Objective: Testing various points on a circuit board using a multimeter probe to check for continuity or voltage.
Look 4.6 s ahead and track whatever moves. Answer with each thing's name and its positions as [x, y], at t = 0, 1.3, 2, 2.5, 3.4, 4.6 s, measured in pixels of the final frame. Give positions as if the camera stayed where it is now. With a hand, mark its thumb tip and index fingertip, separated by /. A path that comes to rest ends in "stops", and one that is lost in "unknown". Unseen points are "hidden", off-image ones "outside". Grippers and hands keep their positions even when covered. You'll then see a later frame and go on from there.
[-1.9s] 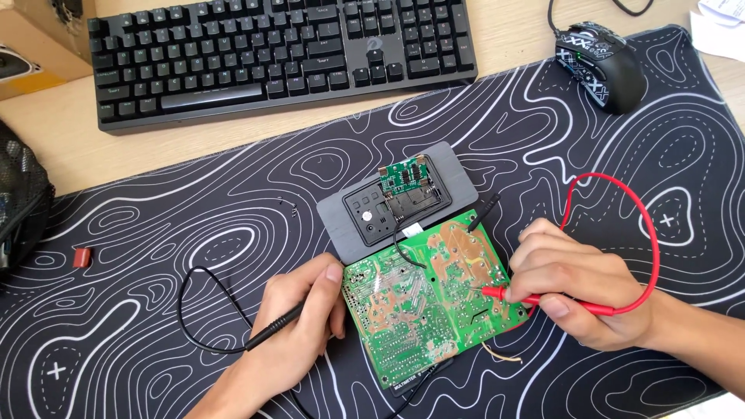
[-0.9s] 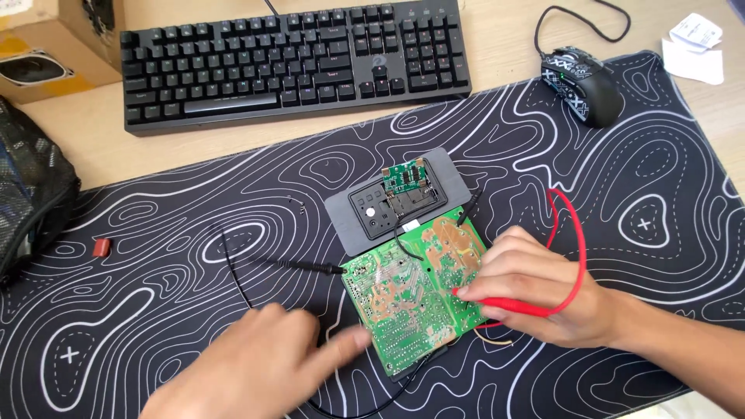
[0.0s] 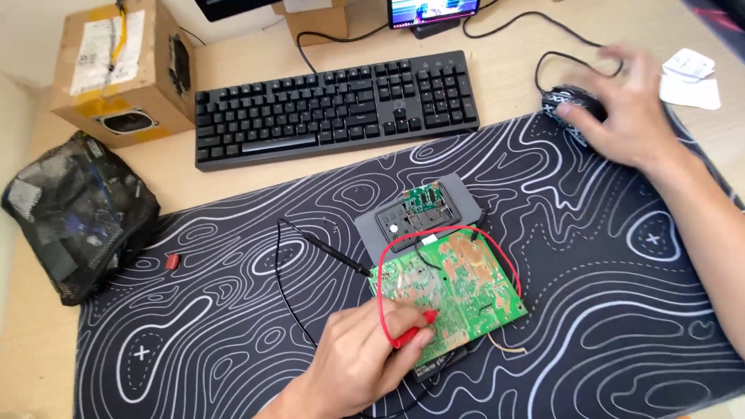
right hand: [562, 109]/[565, 79] [562, 128]/[566, 88] [562, 128]/[563, 91] [564, 127]/[566, 90] [566, 128]/[566, 92] [486, 250]/[494, 249]

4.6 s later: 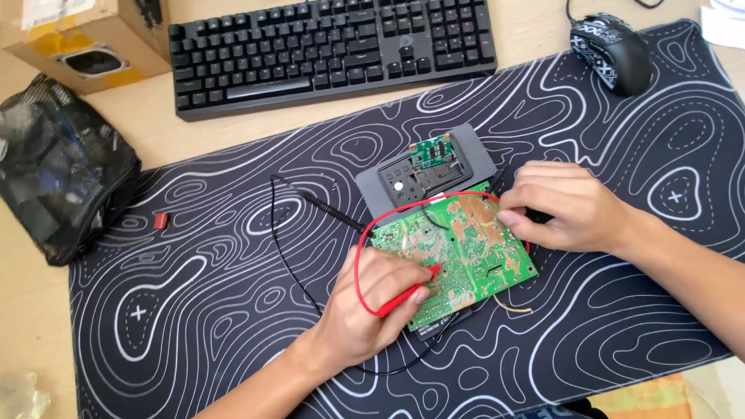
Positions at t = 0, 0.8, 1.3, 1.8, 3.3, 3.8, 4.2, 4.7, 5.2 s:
right hand: [497, 213]/[505, 211] [495, 215]/[503, 212] [497, 216]/[503, 213] [495, 213]/[501, 212] [587, 66]/[601, 9] [591, 71]/[606, 26] [592, 71]/[608, 27] [593, 70]/[605, 25] [593, 68]/[608, 21]

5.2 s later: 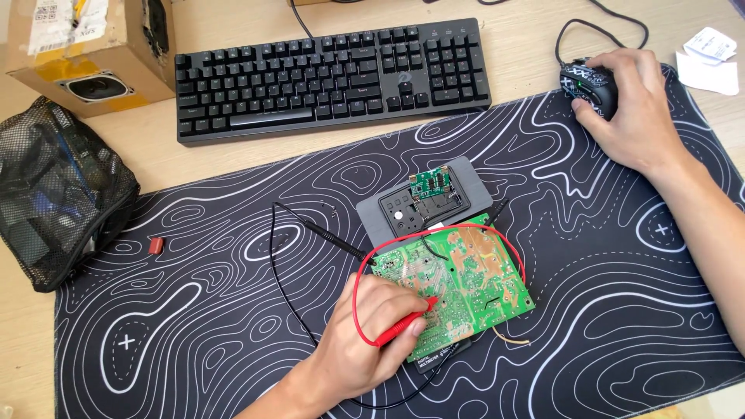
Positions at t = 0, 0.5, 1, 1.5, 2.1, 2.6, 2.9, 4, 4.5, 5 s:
left hand: [421, 320]/[422, 307] [420, 320]/[423, 308] [423, 323]/[426, 313] [435, 328]/[439, 314] [421, 325]/[426, 315] [424, 326]/[430, 311] [425, 326]/[430, 310] [423, 324]/[428, 310] [420, 324]/[423, 309] [415, 325]/[416, 315]

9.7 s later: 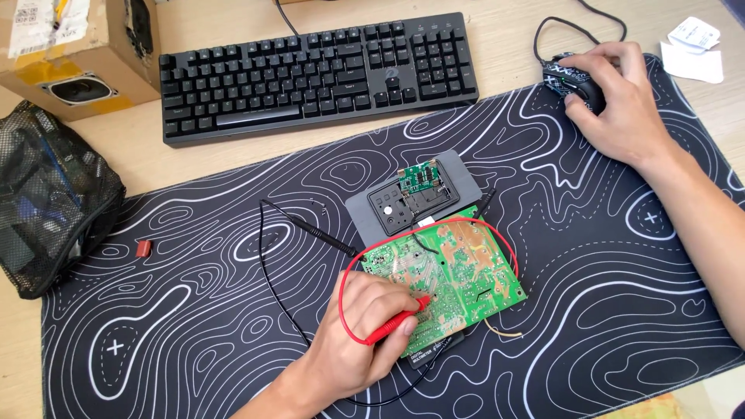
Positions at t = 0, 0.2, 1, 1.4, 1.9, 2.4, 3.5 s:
left hand: [410, 319]/[413, 307] [410, 319]/[412, 308] [425, 315]/[433, 297] [421, 318]/[423, 301] [412, 317]/[414, 306] stops
right hand: [570, 97]/[563, 63] [571, 96]/[563, 64] [571, 99]/[567, 57] [568, 96]/[568, 59] [581, 84]/[575, 62] stops

